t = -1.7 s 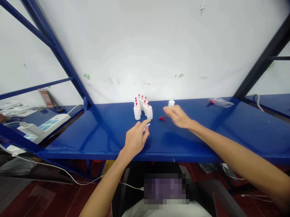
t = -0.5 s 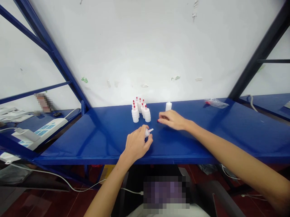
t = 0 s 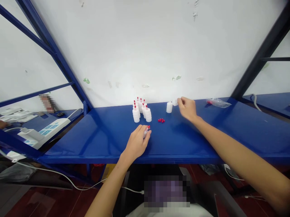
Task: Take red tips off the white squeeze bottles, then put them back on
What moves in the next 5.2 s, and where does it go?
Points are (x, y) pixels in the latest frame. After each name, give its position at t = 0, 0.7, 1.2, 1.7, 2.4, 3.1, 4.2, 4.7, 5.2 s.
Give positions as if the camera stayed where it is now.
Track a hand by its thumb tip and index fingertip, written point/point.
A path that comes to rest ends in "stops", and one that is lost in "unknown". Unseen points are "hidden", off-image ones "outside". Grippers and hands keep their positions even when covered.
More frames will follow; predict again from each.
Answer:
white nozzle cap: (175, 102) (176, 112) (176, 112) (176, 112) (176, 112) (176, 112) (176, 112) hidden hidden
white nozzle cap: (146, 131) (147, 135) (149, 132) (149, 133) (149, 134) (156, 119) (175, 110) stops
small red tip: (149, 127) (151, 129) (158, 123) (163, 119) (164, 119) hidden hidden hidden hidden
small red tip: hidden hidden hidden hidden hidden (148, 129) (150, 128) (158, 124) (164, 120)
left hand: (150, 131)/(150, 130) (151, 134)/(149, 136) (151, 133)/(153, 128) (153, 134)/(153, 131) (153, 135)/(154, 130) (150, 132)/(149, 125) (152, 135)/(151, 137) (153, 135)/(154, 130) (153, 135)/(154, 130)
right hand: (178, 100)/(179, 107) (156, 119)/(160, 120) (156, 117)/(163, 124) (165, 119)/(163, 119) (166, 117)/(165, 117) (160, 115)/(162, 118) (150, 131)/(155, 133) (161, 114)/(165, 119) (166, 119)/(166, 121)

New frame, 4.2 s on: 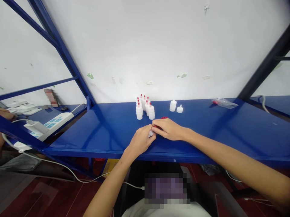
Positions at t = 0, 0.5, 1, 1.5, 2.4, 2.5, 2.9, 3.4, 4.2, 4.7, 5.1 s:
white nozzle cap: (151, 132) (152, 131) (152, 132) (159, 118) (178, 107) (177, 107) (179, 107) (179, 107) (179, 107) (179, 107) hidden
white nozzle cap: hidden hidden hidden (150, 132) (152, 131) (152, 131) (152, 129) (153, 131) (152, 129) (182, 98) (178, 104)
small red tip: (153, 126) (161, 122) (167, 118) hidden hidden hidden hidden hidden hidden hidden hidden
small red tip: hidden hidden hidden (152, 128) (156, 127) (157, 127) (162, 122) (168, 116) hidden hidden hidden
left hand: (155, 132)/(154, 135) (156, 133)/(157, 128) (156, 133)/(157, 128) (155, 133)/(153, 123) (157, 132)/(155, 132) (157, 133)/(155, 131) (155, 131)/(156, 131) (157, 133)/(156, 132) (156, 131)/(158, 130) (152, 130)/(153, 132) (155, 132)/(155, 135)
right hand: (153, 129)/(158, 131) (164, 112)/(168, 117) (169, 118)/(169, 119) (158, 119)/(161, 124) (181, 101)/(182, 106) (172, 105)/(176, 111) (154, 125)/(160, 131) (170, 116)/(170, 116) (154, 128)/(157, 131) (186, 94)/(186, 101) (180, 100)/(181, 104)

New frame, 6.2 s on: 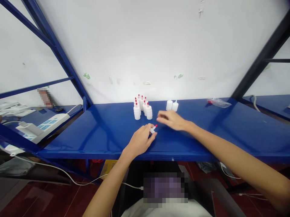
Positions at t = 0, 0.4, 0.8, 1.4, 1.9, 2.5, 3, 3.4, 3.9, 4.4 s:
white nozzle cap: (153, 130) (152, 128) (150, 128) (152, 130) (154, 131) (178, 99) (175, 102) stops
white nozzle cap: (149, 110) (149, 110) (149, 110) (149, 110) (149, 110) (150, 109) (149, 110) (152, 119) (151, 127) (151, 129)
small red tip: (156, 126) (159, 122) (161, 120) (164, 116) (165, 117) hidden hidden hidden hidden hidden
small red tip: hidden hidden hidden hidden hidden hidden hidden (150, 113) (151, 122) (155, 125)
left hand: (156, 133)/(155, 132) (154, 131)/(154, 131) (150, 129)/(150, 127) (155, 131)/(152, 134) (157, 135)/(154, 130) (152, 107)/(146, 102) (152, 109)/(146, 107) (154, 121)/(151, 118) (154, 132)/(150, 128) (153, 134)/(154, 132)
right hand: (157, 120)/(160, 122) (151, 125)/(159, 129) (165, 109)/(170, 114) (167, 116)/(163, 116) (168, 114)/(165, 114) (179, 95)/(181, 102) (176, 97)/(179, 101) (176, 98)/(179, 98) (179, 97)/(178, 99) (153, 127)/(156, 128)

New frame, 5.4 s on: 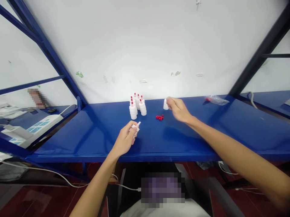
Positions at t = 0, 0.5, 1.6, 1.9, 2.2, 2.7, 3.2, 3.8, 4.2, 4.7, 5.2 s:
white nozzle cap: (136, 127) (142, 128) (147, 129) (151, 119) (164, 110) stops
small red tip: hidden hidden hidden (148, 126) (147, 127) hidden hidden (162, 116) (163, 116) (163, 117) hidden
left hand: (138, 126)/(140, 129) (145, 128)/(145, 131) (150, 132)/(150, 131) (150, 131)/(149, 125) (149, 130)/(145, 135) (149, 133)/(146, 135) (148, 131)/(148, 133) (150, 132)/(147, 135) (150, 132)/(148, 135) (150, 132)/(149, 134) (151, 133)/(149, 131)
right hand: (166, 99)/(169, 108) (165, 112)/(163, 113) (156, 114)/(165, 120) (153, 116)/(156, 120) (165, 108)/(168, 112) (146, 130)/(151, 129) (153, 113)/(161, 120) (164, 117)/(163, 116) (166, 118)/(163, 118) (165, 118)/(164, 118) (160, 110)/(163, 114)

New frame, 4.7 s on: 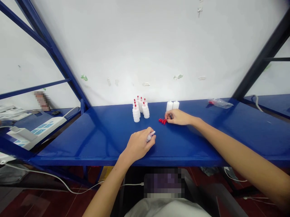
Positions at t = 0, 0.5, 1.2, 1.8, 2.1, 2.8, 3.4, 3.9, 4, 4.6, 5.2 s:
white nozzle cap: (150, 137) (150, 136) (149, 136) (169, 110) stops
small red tip: hidden hidden hidden (148, 130) (150, 129) (153, 132) (160, 125) (165, 121) (165, 121) hidden hidden
left hand: (154, 136)/(152, 137) (154, 136)/(153, 134) (153, 135)/(151, 137) (148, 132)/(148, 139) (151, 131)/(147, 138) (153, 137)/(150, 140) (155, 136)/(148, 143) (156, 135)/(146, 142) (156, 135)/(146, 143) (151, 134)/(148, 141) (156, 136)/(154, 135)
right hand: (168, 121)/(167, 121) (164, 113)/(166, 117) (149, 131)/(155, 136) (168, 105)/(171, 109) (166, 105)/(170, 110) (151, 135)/(155, 136) (163, 117)/(165, 120) (166, 119)/(170, 122) (165, 120)/(169, 123) (163, 115)/(165, 120) (151, 133)/(156, 134)

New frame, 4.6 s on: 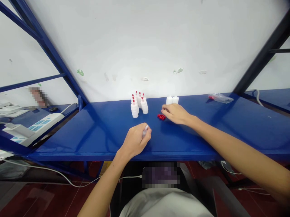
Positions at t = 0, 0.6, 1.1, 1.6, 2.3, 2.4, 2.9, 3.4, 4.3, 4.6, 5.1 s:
white nozzle cap: (145, 131) (148, 130) (148, 129) (174, 103) (168, 106) stops
white nozzle cap: hidden hidden hidden hidden (146, 129) (146, 129) (147, 131) (147, 129) (148, 130) (148, 129) (166, 99)
small red tip: hidden hidden hidden hidden (149, 124) (148, 124) (150, 126) (160, 114) (162, 116) hidden hidden
left hand: (150, 129)/(147, 136) (154, 132)/(153, 131) (154, 132)/(152, 129) (148, 127)/(145, 135) (150, 129)/(148, 132) (150, 129)/(147, 134) (151, 130)/(148, 135) (152, 130)/(151, 129) (151, 131)/(152, 130) (152, 131)/(153, 128) (150, 128)/(150, 131)
right hand: (162, 111)/(165, 116) (150, 128)/(155, 130) (150, 128)/(156, 131) (174, 97)/(175, 101) (150, 128)/(155, 129) (147, 128)/(154, 130) (149, 128)/(156, 131) (161, 114)/(165, 118) (163, 114)/(167, 116) (150, 130)/(154, 130) (170, 97)/(169, 99)

